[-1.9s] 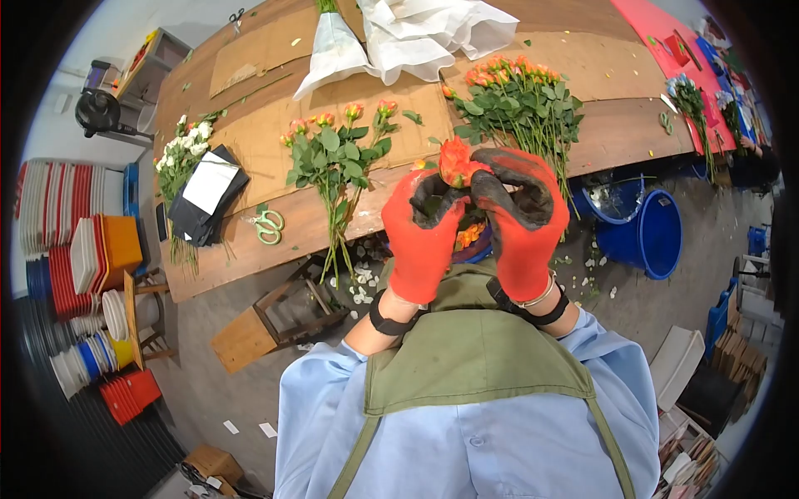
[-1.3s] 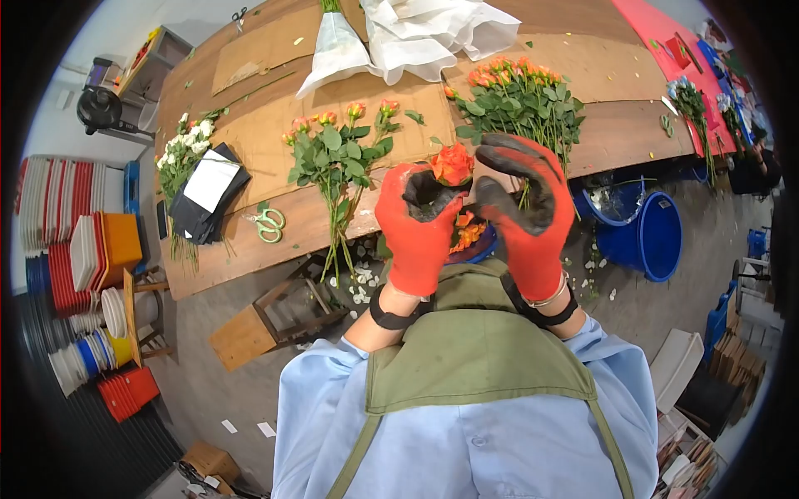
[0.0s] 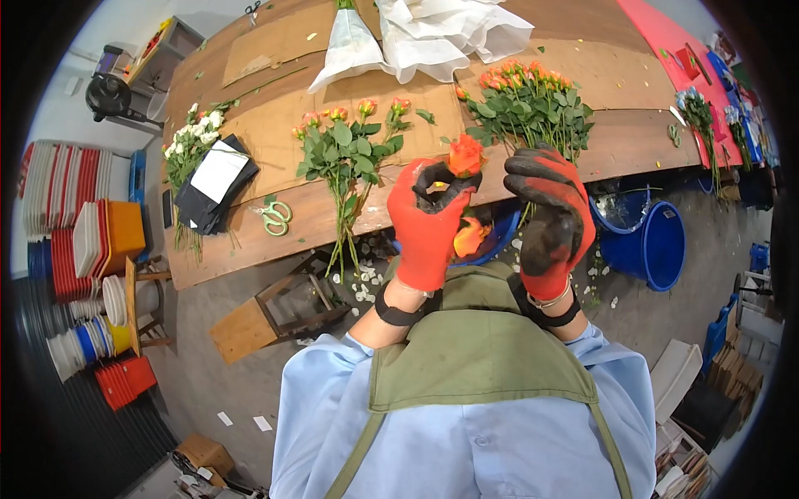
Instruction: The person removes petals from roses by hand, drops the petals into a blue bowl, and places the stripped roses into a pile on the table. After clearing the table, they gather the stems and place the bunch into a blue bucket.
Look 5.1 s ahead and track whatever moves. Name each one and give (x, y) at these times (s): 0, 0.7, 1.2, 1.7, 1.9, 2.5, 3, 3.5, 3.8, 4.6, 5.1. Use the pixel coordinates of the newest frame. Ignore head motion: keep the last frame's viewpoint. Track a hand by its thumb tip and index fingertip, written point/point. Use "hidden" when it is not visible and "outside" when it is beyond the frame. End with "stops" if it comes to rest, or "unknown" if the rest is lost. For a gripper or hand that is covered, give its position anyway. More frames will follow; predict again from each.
orange rose with leafy stem: (464, 157) (471, 166) (476, 164) (476, 160) (456, 151) (403, 133) (497, 127) hidden hidden hidden hidden
orange rose with leafy stem: (399, 110) (399, 110) (399, 110) (399, 110) (399, 110) (399, 110) (399, 110) (419, 144) (412, 117) (456, 117) (473, 141)
left hand: (469, 189)/(438, 162) (477, 193)/(457, 174) (476, 198)/(454, 170) (478, 193)/(468, 170) (462, 184)/(451, 165) (330, 134)/(331, 124) (364, 202)/(355, 191) (400, 213)/(396, 207) (410, 213)/(410, 199) (453, 158)/(440, 132) (471, 180)/(446, 153)
right hand: (530, 211)/(523, 182) (475, 199)/(494, 185) (492, 182)/(505, 142) (494, 186)/(515, 163) (550, 181)/(548, 146) (503, 207)/(493, 178) (525, 181)/(539, 159) (430, 196)/(430, 163) (449, 234)/(439, 206) (462, 218)/(452, 189) (508, 188)/(517, 139)

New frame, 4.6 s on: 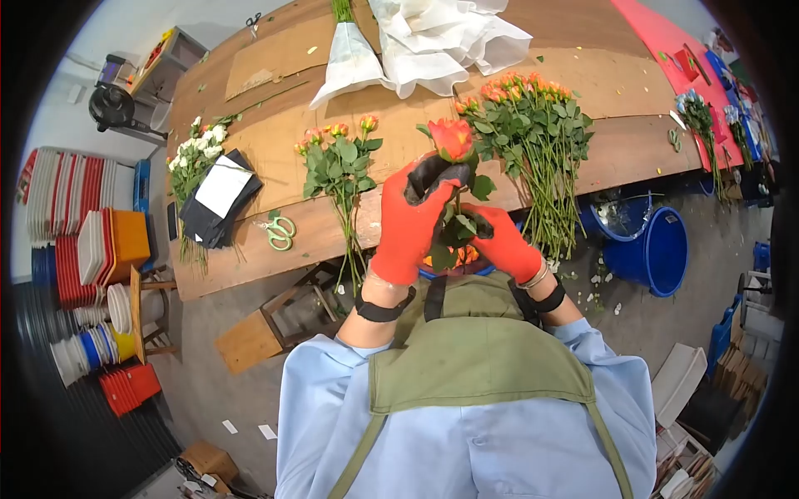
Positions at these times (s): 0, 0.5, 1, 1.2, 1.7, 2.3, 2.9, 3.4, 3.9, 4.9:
orange rose with leafy stem: (452, 142) (468, 167) (481, 175) (478, 171) (469, 175) (469, 178) (480, 179) (490, 179) (470, 161) (484, 178)
left hand: (450, 183)/(438, 156) (468, 203)/(443, 177) (480, 212)/(462, 182) (480, 208)/(463, 184) (470, 210)/(450, 180) (476, 209)/(453, 190) (466, 214)/(438, 179) (482, 212)/(464, 183) (456, 199)/(444, 182) (466, 212)/(461, 187)
right hand: (461, 237)/(451, 209) (503, 213)/(512, 165) (491, 204)/(511, 173) (503, 200)/(512, 171) (498, 207)/(509, 172) (486, 208)/(500, 193) (531, 209)/(536, 161) (505, 202)/(521, 168) (522, 221)/(515, 194) (503, 203)/(512, 166)

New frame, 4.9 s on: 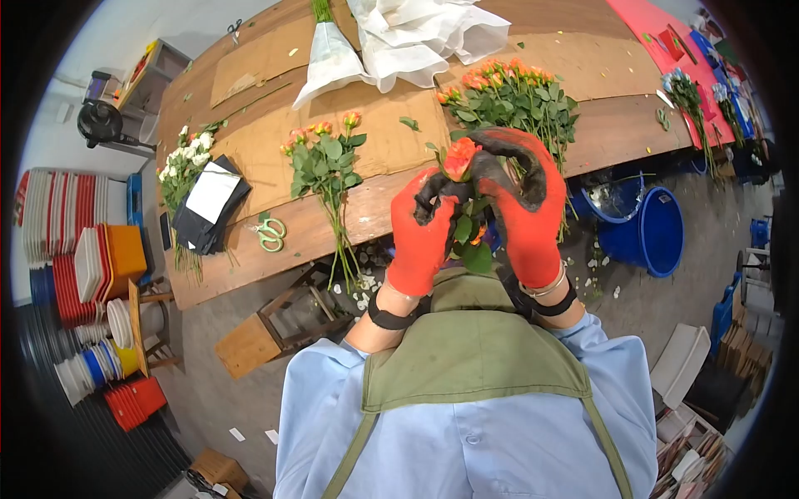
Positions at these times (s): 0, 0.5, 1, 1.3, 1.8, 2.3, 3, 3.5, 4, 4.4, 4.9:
orange rose with leafy stem: (459, 158) (463, 159) (460, 164) (464, 170) (463, 167) (466, 165) (347, 180) (470, 111) hidden hidden hidden
orange rose with leafy stem: (351, 121) (351, 121) (351, 121) (351, 121) (351, 121) (351, 121) (351, 121) (351, 121) (351, 121) (349, 140) (458, 116)
left hand: (446, 196)/(441, 172) (443, 193)/(435, 179) (442, 195)/(431, 169) (447, 202)/(436, 178) (448, 201)/(434, 174) (456, 202)/(444, 176) (292, 162)/(298, 140) (341, 195)/(336, 189) (349, 229)/(335, 225) (356, 217)/(346, 211) (424, 230)/(419, 206)
right hand: (481, 182)/(487, 144) (505, 173)/(496, 150) (481, 181)/(495, 142) (474, 181)/(494, 157) (478, 178)/(493, 149) (475, 185)/(495, 165) (450, 226)/(449, 165) (513, 183)/(515, 153) (494, 184)/(498, 165) (475, 191)/(476, 173) (445, 170)/(434, 158)

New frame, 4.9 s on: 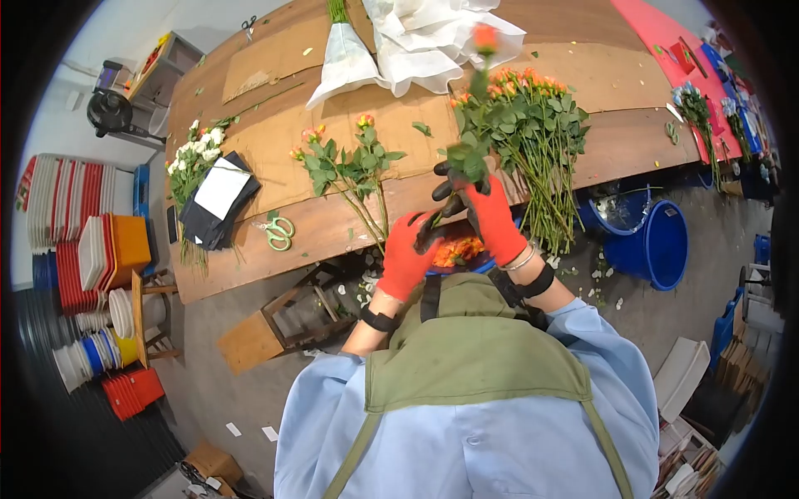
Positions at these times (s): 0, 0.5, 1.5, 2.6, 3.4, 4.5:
orange rose with leafy stem: (473, 125) (411, 145) (469, 182) (447, 167) (476, 171) (468, 177)
left hand: (434, 236)/(431, 213) (430, 182)/(409, 152) (461, 217)/(442, 185) (450, 200)/(433, 176) (467, 208)/(460, 187) (459, 212)/(447, 185)
right hand: (458, 178)/(448, 165) (472, 235)/(464, 209) (494, 209)/(495, 175) (549, 177)/(514, 169) (516, 170)/(493, 164) (506, 190)/(491, 179)

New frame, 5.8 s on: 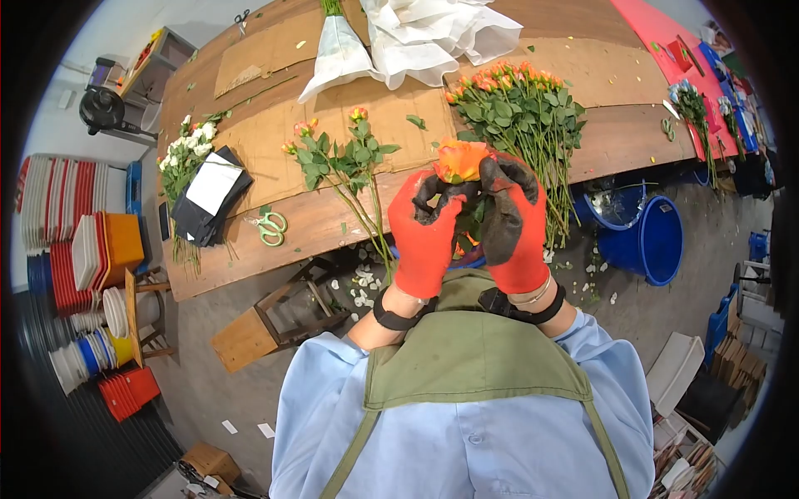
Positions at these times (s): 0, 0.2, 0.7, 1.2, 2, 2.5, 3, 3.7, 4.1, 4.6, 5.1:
orange rose with leafy stem: (459, 162) (463, 161) (447, 160) (455, 163) (417, 123) (485, 131) hidden hidden hidden hidden hidden
orange rose with leafy stem: (365, 157) (365, 157) (365, 157) (365, 157) (365, 157) (365, 157) (349, 161) (449, 122) (440, 135) (466, 153) (459, 156)
left hand: (458, 194)/(441, 174) (457, 201)/(443, 175) (449, 193)/(431, 166) (458, 191)/(444, 169) (338, 144)/(337, 128) (377, 220)/(346, 215) (364, 214)/(360, 220) (410, 168)/(399, 135) (437, 171)/(429, 150) (455, 193)/(441, 167) (454, 197)/(442, 169)
right hand: (495, 178)/(487, 156) (492, 172)/(487, 158) (496, 198)/(497, 159) (482, 197)/(491, 168) (506, 192)/(502, 159) (500, 192)/(509, 171) (491, 175)/(504, 156) (453, 212)/(453, 183) (469, 245)/(457, 219) (487, 188)/(493, 148) (511, 172)/(504, 153)

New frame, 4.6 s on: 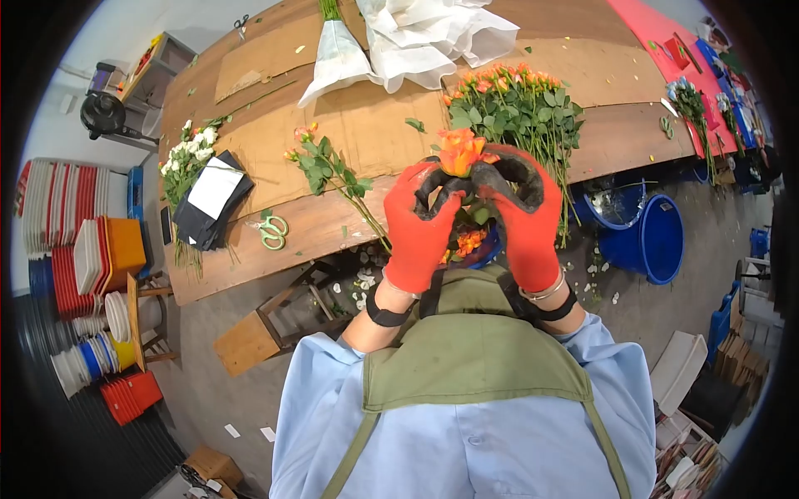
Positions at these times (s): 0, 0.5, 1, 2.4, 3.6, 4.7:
orange rose with leafy stem: (461, 153) (453, 156) (467, 161) (456, 156) (448, 161) (450, 120)
left hand: (453, 194)/(439, 169) (452, 198)/(440, 170) (466, 202)/(449, 172) (461, 192)/(444, 172) (452, 191)/(438, 171) (366, 184)/(352, 181)
right hand: (484, 188)/(489, 149) (508, 172)/(500, 154) (486, 193)/(495, 160) (506, 167)/(492, 157) (472, 196)/(482, 175) (505, 207)/(499, 178)

